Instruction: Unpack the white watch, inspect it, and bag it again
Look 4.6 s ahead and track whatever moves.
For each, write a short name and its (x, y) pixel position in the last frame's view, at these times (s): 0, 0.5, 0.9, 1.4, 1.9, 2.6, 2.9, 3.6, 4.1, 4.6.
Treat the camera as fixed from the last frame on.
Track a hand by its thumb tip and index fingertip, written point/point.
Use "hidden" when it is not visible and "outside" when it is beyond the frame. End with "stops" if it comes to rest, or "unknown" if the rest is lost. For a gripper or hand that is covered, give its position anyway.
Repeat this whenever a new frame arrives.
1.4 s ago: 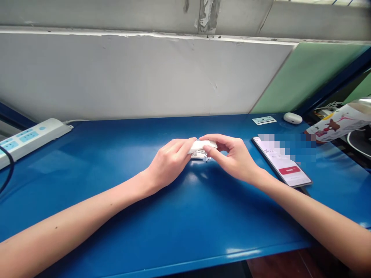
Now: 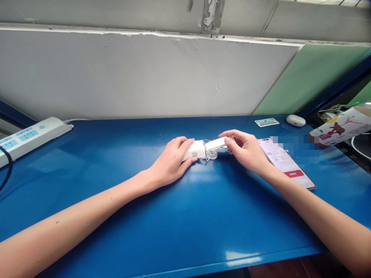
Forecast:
white wristwatch: (216, 144) (214, 149) (211, 152) hidden hidden hidden hidden hidden hidden hidden
right hand: (225, 140)/(219, 140) (214, 150)/(211, 147) (212, 152)/(211, 149) (219, 151)/(212, 149) (213, 157)/(205, 146) (216, 153)/(210, 143) (218, 151)/(212, 142) (210, 161)/(203, 152) (209, 161)/(200, 154) (207, 162)/(199, 155)

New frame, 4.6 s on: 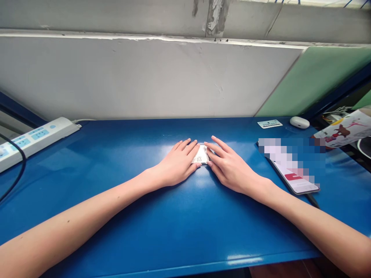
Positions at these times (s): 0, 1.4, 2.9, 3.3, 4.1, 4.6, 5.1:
left hand: (200, 164)/(200, 147) (196, 154)/(204, 147) (205, 178)/(199, 142) (205, 172)/(199, 142) (191, 149)/(198, 143) (204, 171)/(199, 143) (202, 170)/(198, 143)
right hand: (210, 162)/(201, 155) (221, 150)/(216, 148) (208, 171)/(204, 145) (209, 176)/(204, 145) (208, 174)/(206, 145) (212, 172)/(210, 138) (212, 171)/(211, 139)

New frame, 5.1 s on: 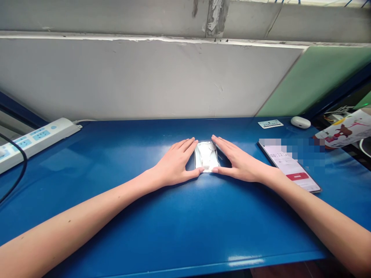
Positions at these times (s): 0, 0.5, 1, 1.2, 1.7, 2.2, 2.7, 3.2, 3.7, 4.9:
left hand: (203, 170)/(199, 143) (204, 169)/(198, 142) (203, 168)/(198, 141) (203, 168)/(198, 141) (203, 168)/(198, 142) (195, 157)/(200, 143) (195, 161)/(199, 144) (190, 161)/(201, 146) (201, 165)/(197, 145) (200, 168)/(201, 146)
right hand: (213, 172)/(211, 139) (213, 170)/(211, 142) (214, 169)/(210, 141) (214, 170)/(211, 141) (214, 170)/(210, 142) (218, 156)/(213, 143) (216, 160)/(211, 145) (214, 166)/(208, 142) (214, 168)/(208, 144) (217, 155)/(212, 143)

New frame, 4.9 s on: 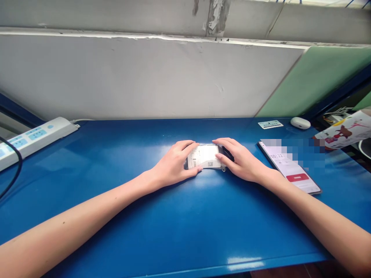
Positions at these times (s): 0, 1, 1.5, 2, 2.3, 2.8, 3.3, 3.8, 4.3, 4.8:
left hand: (199, 169)/(201, 146) (201, 168)/(199, 149) stops
right hand: (217, 155)/(212, 143) (221, 155)/(211, 143) (223, 154)/(206, 146) (223, 154)/(214, 155) (219, 156)/(211, 151) (217, 158)/(210, 152) (215, 161)/(212, 157) (216, 159)/(212, 157) (221, 158)/(217, 155) (215, 161)/(212, 154)

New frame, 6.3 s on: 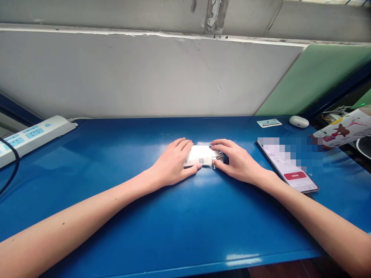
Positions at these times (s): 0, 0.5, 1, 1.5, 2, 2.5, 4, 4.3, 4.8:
white wristwatch: hidden hidden (217, 153) (216, 152) (214, 151) (216, 149) (214, 146) (215, 145) (214, 115)
clear plastic bag with white label: (201, 156) (201, 156) (201, 156) (201, 156) (200, 155) (200, 155) (199, 157) (209, 159) (209, 159)
left hand: (201, 166)/(196, 150) (201, 167)/(196, 150) (200, 166)/(196, 150) (200, 166)/(195, 150) (200, 165)/(195, 150) (200, 165)/(194, 149) (201, 157)/(204, 138) (202, 158)/(209, 153) (202, 139)/(210, 148)
right hand: (214, 160)/(209, 151) (216, 160)/(211, 149) (216, 158)/(212, 150) (215, 161)/(210, 146) (219, 155)/(211, 146) (222, 150)/(217, 145) (223, 151)/(213, 141) (225, 150)/(217, 142) (211, 102)/(199, 124)

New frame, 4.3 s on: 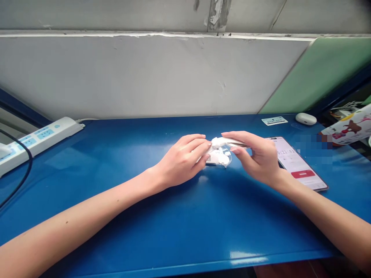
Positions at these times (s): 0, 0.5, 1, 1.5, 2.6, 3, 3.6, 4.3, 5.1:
white wristwatch: (220, 143) (219, 112) (208, 127) (208, 127) (206, 124) (205, 122) (206, 128) (206, 130) (219, 117)
left hand: (207, 156)/(214, 150) (207, 136)/(215, 145) (215, 147)/(224, 153) (216, 148)/(227, 159) (217, 145)/(223, 158) (215, 144)/(222, 155) (213, 148)/(218, 150) (216, 157)/(225, 160) (207, 132)/(225, 143)
right hand: (230, 148)/(222, 140) (217, 99)/(204, 122) (211, 105)/(190, 119) (210, 108)/(190, 119) (211, 108)/(189, 117) (209, 110)/(191, 113) (203, 108)/(196, 115) (204, 112)/(186, 118) (223, 90)/(217, 99)

